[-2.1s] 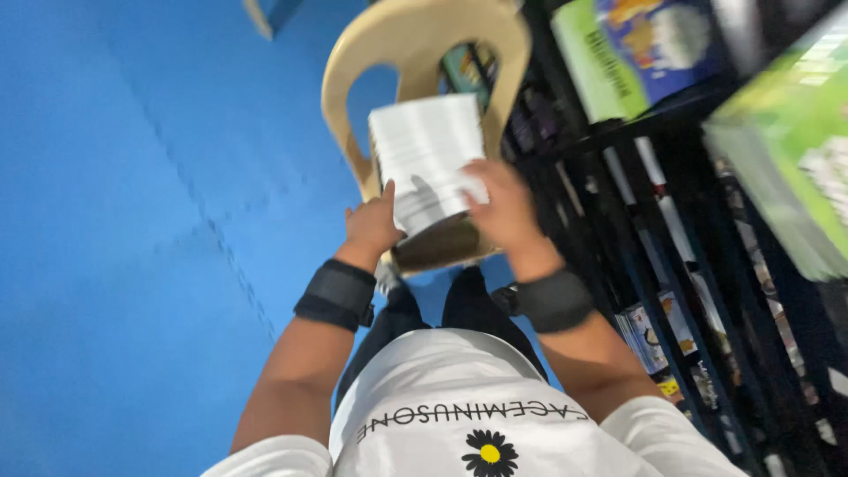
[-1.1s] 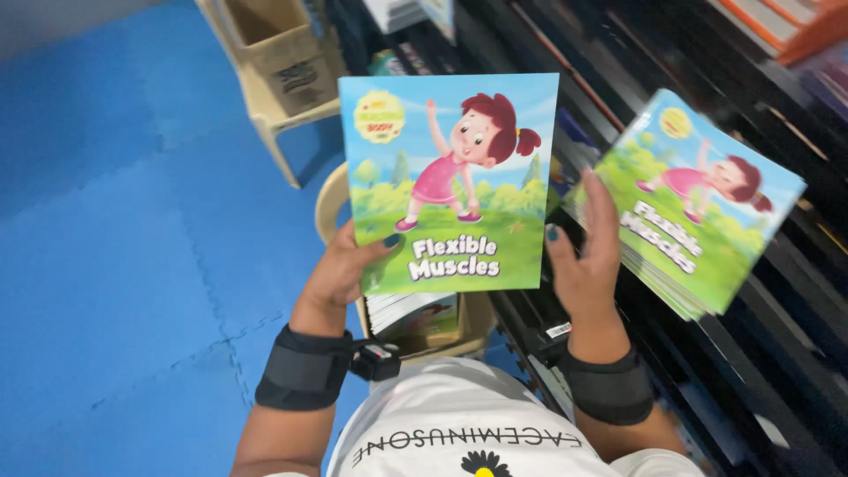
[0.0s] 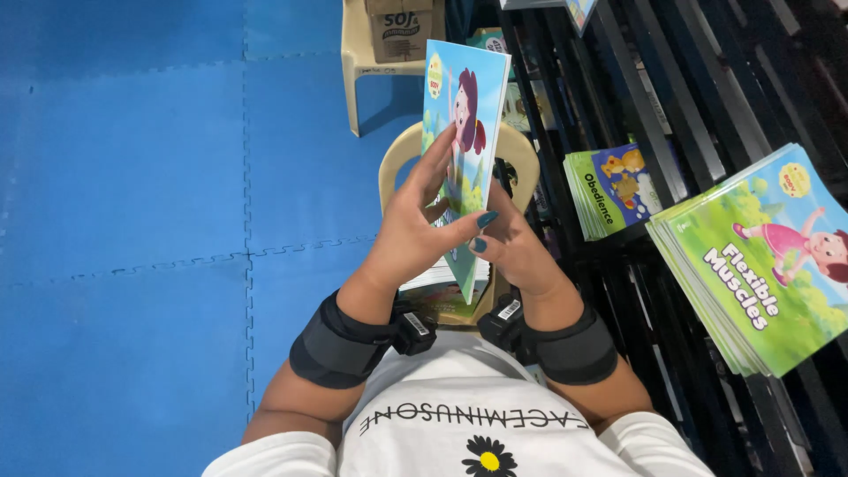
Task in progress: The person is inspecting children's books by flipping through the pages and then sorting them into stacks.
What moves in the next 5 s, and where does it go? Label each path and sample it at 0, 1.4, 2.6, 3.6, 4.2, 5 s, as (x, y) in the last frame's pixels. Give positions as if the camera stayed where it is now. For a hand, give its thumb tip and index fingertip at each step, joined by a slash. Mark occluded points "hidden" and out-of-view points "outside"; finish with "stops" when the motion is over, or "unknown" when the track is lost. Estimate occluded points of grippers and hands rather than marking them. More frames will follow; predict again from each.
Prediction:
Flexible Muscles picture book: (464, 156) (485, 159) (501, 198) (488, 186) (497, 180) (490, 178)
left hand: (479, 218)/(452, 124) (351, 192)/(349, 147) (334, 221)/(291, 150) (492, 230)/(484, 169) (492, 233)/(491, 166) (324, 179)/(328, 155)
right hand: (474, 241)/(465, 167) (649, 212)/(619, 168) (687, 248)/(667, 204) (493, 247)/(492, 190) (495, 258)/(501, 190) (675, 222)/(659, 193)

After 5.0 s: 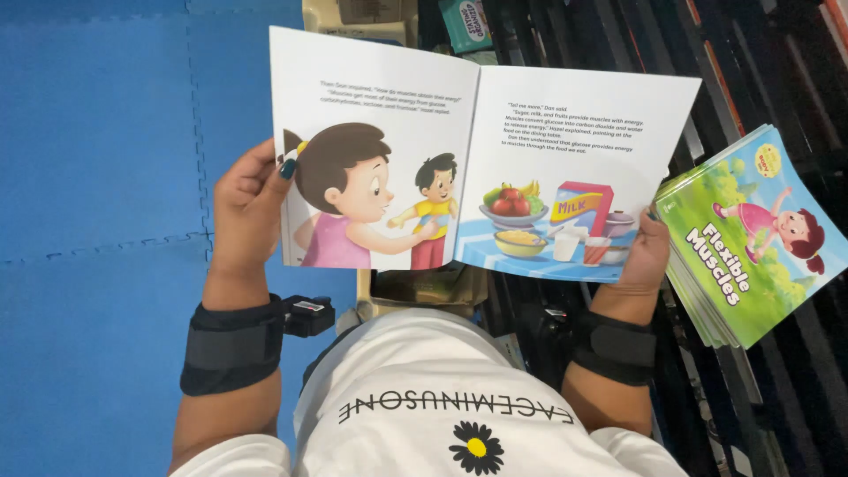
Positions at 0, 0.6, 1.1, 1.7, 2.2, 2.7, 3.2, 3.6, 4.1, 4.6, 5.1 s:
Flexible Muscles picture book: (468, 166) (459, 174) (452, 173) (457, 114) (428, 213) (420, 217) (420, 213) (434, 209) hidden hidden hidden
Flexible Muscles picture book: (761, 232) (761, 232) (761, 232) (761, 232) (761, 232) (761, 232) (761, 232) (761, 232) (664, 182) (523, 155) (487, 130)
left hand: (291, 165)/(296, 139) (284, 183)/(290, 156) (290, 180)/(297, 155) (459, 182)/(468, 154) (369, 200)/(377, 177) (374, 220)/(385, 217) (375, 212)/(375, 208) (419, 203)/(413, 195) (554, 173)/(557, 173) (465, 172)/(479, 130) (490, 180)/(468, 109)
right hand: (647, 213)/(633, 184) (628, 212)/(608, 185) (617, 215)/(594, 184) (481, 142)/(484, 106) (476, 222)/(467, 213) (458, 209)/(455, 205) (457, 213)/(454, 205) (557, 166)/(551, 149) (608, 226)/(613, 201) (663, 219)/(631, 169) (540, 187)/(495, 142)

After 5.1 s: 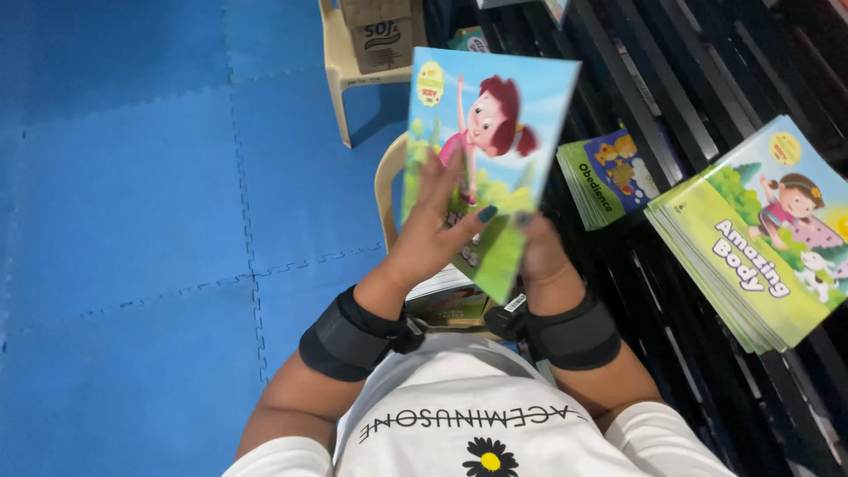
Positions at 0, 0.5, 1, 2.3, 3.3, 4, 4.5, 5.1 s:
Flexible Muscles picture book: (484, 162) (465, 156) (469, 155) (488, 198) (455, 191) (458, 190) (469, 174) (468, 173)
left hand: (480, 215)/(448, 149) (480, 219)/(458, 123) (483, 219)/(464, 127) (290, 199)/(297, 173) (438, 195)/(448, 163) (448, 205)/(449, 165) (413, 197)/(422, 166) (273, 207)/(267, 167)
right hand: (526, 220)/(482, 177) (470, 247)/(466, 156) (475, 248)/(476, 150) (675, 219)/(642, 175) (475, 228)/(475, 164) (449, 244)/(459, 179) (517, 214)/(509, 180) (647, 198)/(638, 153)

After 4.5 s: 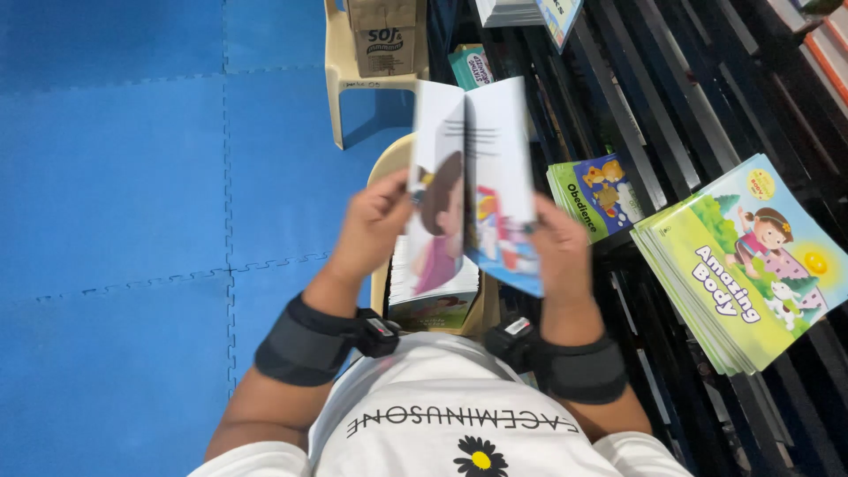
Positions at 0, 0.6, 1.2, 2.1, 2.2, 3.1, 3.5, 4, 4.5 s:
Flexible Muscles picture book: (468, 183) (464, 182) (467, 193) (451, 144) (439, 125) (442, 260) (438, 257) (431, 267) (441, 263)
left hand: (416, 200)/(428, 170) (277, 198)/(274, 157) (284, 211)/(279, 169) (427, 165)/(427, 125) (447, 170)/(449, 127) (390, 251)/(393, 240) (396, 249)/(392, 244) (391, 268)/(391, 255) (418, 262)/(406, 251)
right hand: (516, 225)/(510, 192) (638, 220)/(633, 176) (640, 230)/(637, 189) (477, 187)/(474, 148) (463, 188)/(465, 146) (491, 263)/(484, 255) (484, 252)/(482, 244) (470, 266)/(468, 261) (527, 225)/(522, 207)

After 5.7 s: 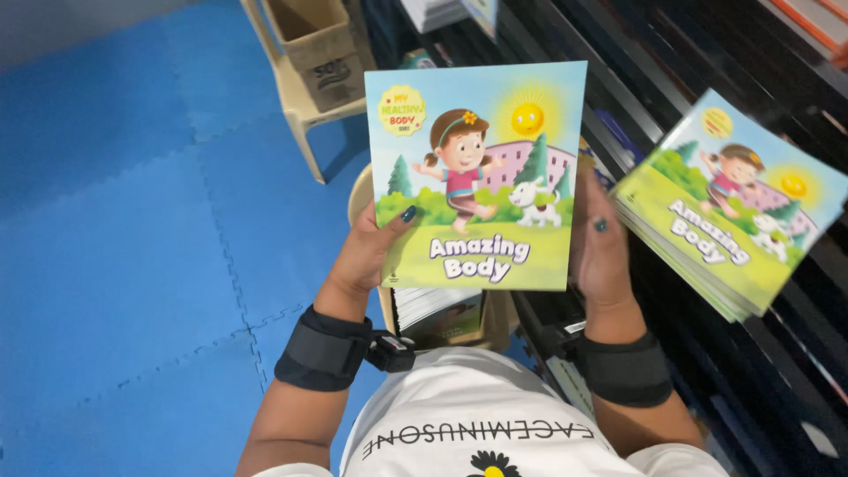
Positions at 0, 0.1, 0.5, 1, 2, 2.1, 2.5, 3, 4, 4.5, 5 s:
Amazing Body picture book: (474, 176) (470, 185) (413, 186) (409, 184) (429, 189) (430, 198) (437, 207) (437, 210) (393, 164) (400, 167) (399, 151)
left hand: (416, 217)/(419, 186) (406, 214)/(402, 186) (427, 228)/(382, 170) (434, 237)/(409, 165) (260, 243)/(249, 215) (265, 252)/(255, 224) (274, 258)/(267, 230) (275, 258)/(268, 231) (417, 199)/(403, 158) (416, 204)/(407, 161) (325, 194)/(324, 156)
right hand: (589, 223)/(581, 175) (594, 218)/(533, 187) (460, 234)/(424, 195) (427, 261)/(416, 174) (609, 184)/(579, 157) (608, 191)/(578, 170) (609, 200)/(575, 181) (610, 206)/(579, 183) (413, 221)/(413, 161) (418, 227)/(417, 164) (513, 163)/(497, 129)

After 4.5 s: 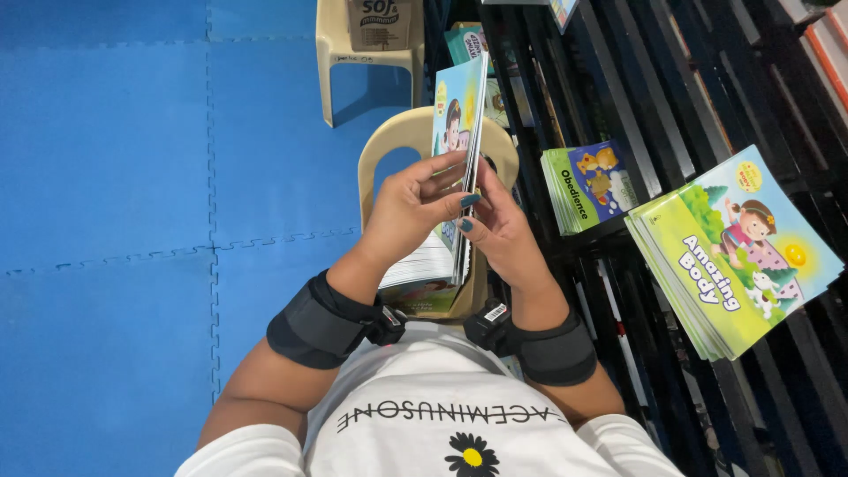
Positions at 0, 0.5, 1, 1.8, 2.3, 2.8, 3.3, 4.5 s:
Amazing Body picture book: (458, 156) (462, 140) (455, 170) (455, 185) (463, 157) (452, 195) (414, 256) (407, 229)
left hand: (463, 198)/(464, 152) (375, 162)/(385, 122) (285, 189)/(289, 161) (289, 204)/(294, 177) (415, 169)/(433, 138) (431, 225)/(428, 168) (358, 250)/(369, 244) (416, 217)/(407, 202)
right hand: (462, 222)/(473, 157) (571, 185)/(563, 146) (601, 207)/(605, 181) (602, 218)/(604, 191) (521, 193)/(537, 146) (501, 218)/(496, 200) (453, 254)/(441, 244) (454, 222)/(451, 218)

